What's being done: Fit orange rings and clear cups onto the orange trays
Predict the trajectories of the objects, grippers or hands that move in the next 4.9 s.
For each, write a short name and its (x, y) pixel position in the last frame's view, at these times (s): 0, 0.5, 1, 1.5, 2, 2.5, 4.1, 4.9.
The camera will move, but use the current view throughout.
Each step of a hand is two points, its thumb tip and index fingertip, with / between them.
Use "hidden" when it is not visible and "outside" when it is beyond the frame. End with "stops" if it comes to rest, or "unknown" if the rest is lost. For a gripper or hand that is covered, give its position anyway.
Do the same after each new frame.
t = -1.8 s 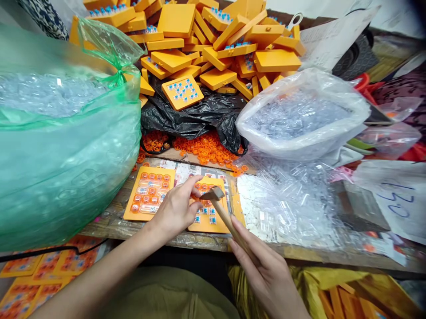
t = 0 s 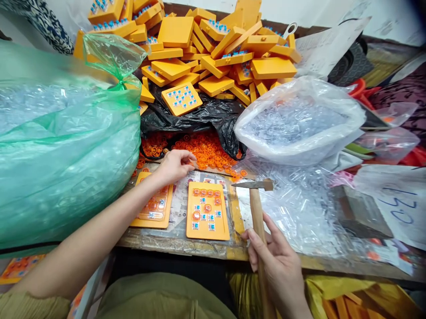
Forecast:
wooden-handled hammer: (258, 222) (250, 248) (241, 250) (248, 246) (254, 235) (252, 237) (260, 227) (258, 229)
small orange ring: (194, 162) (208, 216) stops
left hand: (193, 165)/(196, 164) (209, 221)/(213, 220) (208, 219)/(210, 208) (206, 216)/(207, 196) (181, 170)/(184, 167) (183, 159)/(181, 156) (206, 166)/(207, 167) (197, 230)/(204, 231)
right hand: (251, 229)/(258, 210) (249, 271)/(251, 243) (243, 272)/(244, 243) (249, 271)/(249, 242) (249, 256)/(254, 230) (248, 255)/(250, 231) (252, 238)/(265, 215) (251, 243)/(261, 221)

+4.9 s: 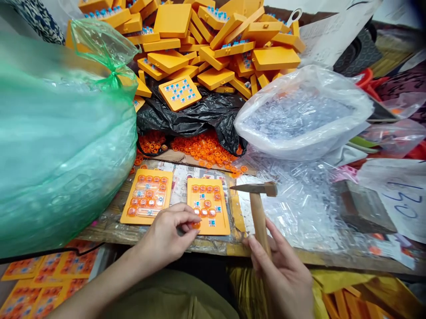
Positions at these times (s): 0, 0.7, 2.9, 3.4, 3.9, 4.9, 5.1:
wooden-handled hammer: (260, 226) (231, 256) (248, 212) (257, 215) (254, 219) (237, 229) (231, 237)
left hand: (196, 227)/(204, 229) (192, 224)/(198, 210) unknown
right hand: (252, 240)/(262, 217) (238, 282)/(232, 252) (248, 215)/(249, 199) (246, 220)/(257, 200) (235, 226)/(240, 209) (235, 243)/(234, 215) (231, 252)/(226, 223)

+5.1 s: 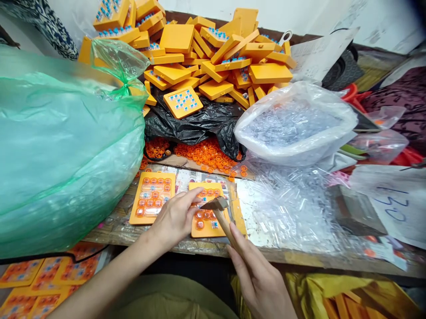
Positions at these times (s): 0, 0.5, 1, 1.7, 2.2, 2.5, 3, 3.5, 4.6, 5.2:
wooden-handled hammer: (233, 237) (230, 234) (229, 233) (248, 221) (236, 220) (237, 239) stops
orange tray with rings: (209, 212) (209, 212) (209, 212) (210, 211) (211, 210) (212, 207) (203, 211) (200, 214) (204, 212) (202, 203)
long clear plastic cup: hidden hidden hidden hidden hidden hidden (241, 182) (199, 205) hidden hidden
left hand: (196, 206)/(203, 189) (194, 205)/(203, 186) (194, 207)/(208, 186) (194, 203)/(194, 181) (201, 207)/(188, 185) (206, 197)/(184, 179) (198, 204)/(187, 185) (195, 203)/(188, 187) (193, 195)/(189, 189) (184, 190)/(186, 184)
right hand: (234, 253)/(228, 224) (234, 250)/(228, 222) (236, 248)/(231, 220) (241, 217)/(243, 201) (233, 207)/(229, 195) (232, 202)/(228, 197) (242, 188)/(233, 180) (206, 205)/(200, 205) (247, 183)/(240, 181) (217, 218)/(220, 215)

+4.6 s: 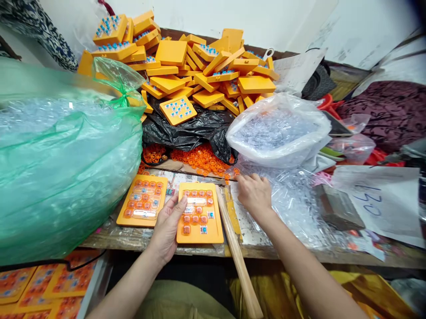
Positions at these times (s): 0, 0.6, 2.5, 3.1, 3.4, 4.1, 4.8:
orange tray with rings: (200, 213) (198, 204) (200, 208) (201, 208) (202, 209) (205, 216) (149, 206)
clear plastic cup: hidden hidden hidden (216, 203) (218, 212) hidden hidden
left hand: (190, 197)/(186, 192) (181, 193)/(183, 187) (205, 221)/(193, 197) (206, 222)/(193, 197) (208, 226)/(193, 200) (206, 232)/(190, 200) (143, 206)/(128, 188)
right hand: (240, 184)/(234, 183) (212, 217)/(216, 215) unknown

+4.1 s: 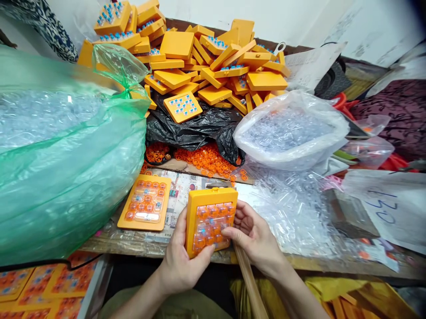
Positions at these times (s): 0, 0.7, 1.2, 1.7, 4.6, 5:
orange tray with rings: (211, 222) (152, 210) (165, 225) (168, 201) hidden hidden
orange tray with rings: (145, 203) (145, 203) (145, 203) (166, 227) hidden hidden
left hand: (212, 239)/(195, 204) (145, 210)/(129, 189) (166, 206)/(151, 189) (161, 179)/(158, 171) unknown
right hand: (218, 227)/(224, 203) (153, 214)/(167, 197) (176, 209)/(184, 196) (173, 185)/(177, 176) outside unknown

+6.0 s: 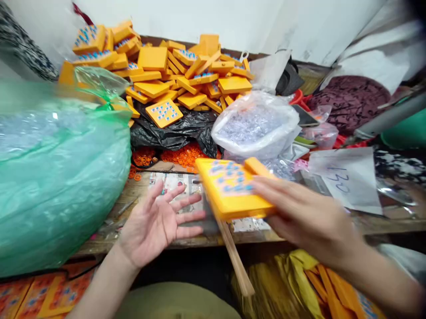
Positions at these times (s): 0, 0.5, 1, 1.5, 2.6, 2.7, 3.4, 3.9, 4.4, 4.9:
wooden-handled hammer: (228, 241) (228, 241) (228, 241) (228, 241) (221, 219) (221, 219) (218, 206) (210, 200) (223, 206) (222, 206)
orange tray with blue studs: hidden (165, 200) (156, 192) (173, 201) (193, 206) stops
orange tray with blue studs: hidden (198, 95) (200, 114) (198, 121) stops
small orange ring: hidden hidden hidden hidden (162, 186) (163, 186) (179, 191) (182, 192) (182, 194) hidden
left hand: (173, 183)/(190, 183) (154, 192)/(152, 181) (144, 198)/(145, 190) (186, 245)/(192, 239) (162, 188)/(165, 187) (167, 191)/(170, 190) (179, 192)/(180, 173) (182, 192)/(182, 169) (191, 172)/(196, 171) (191, 180)/(195, 177)

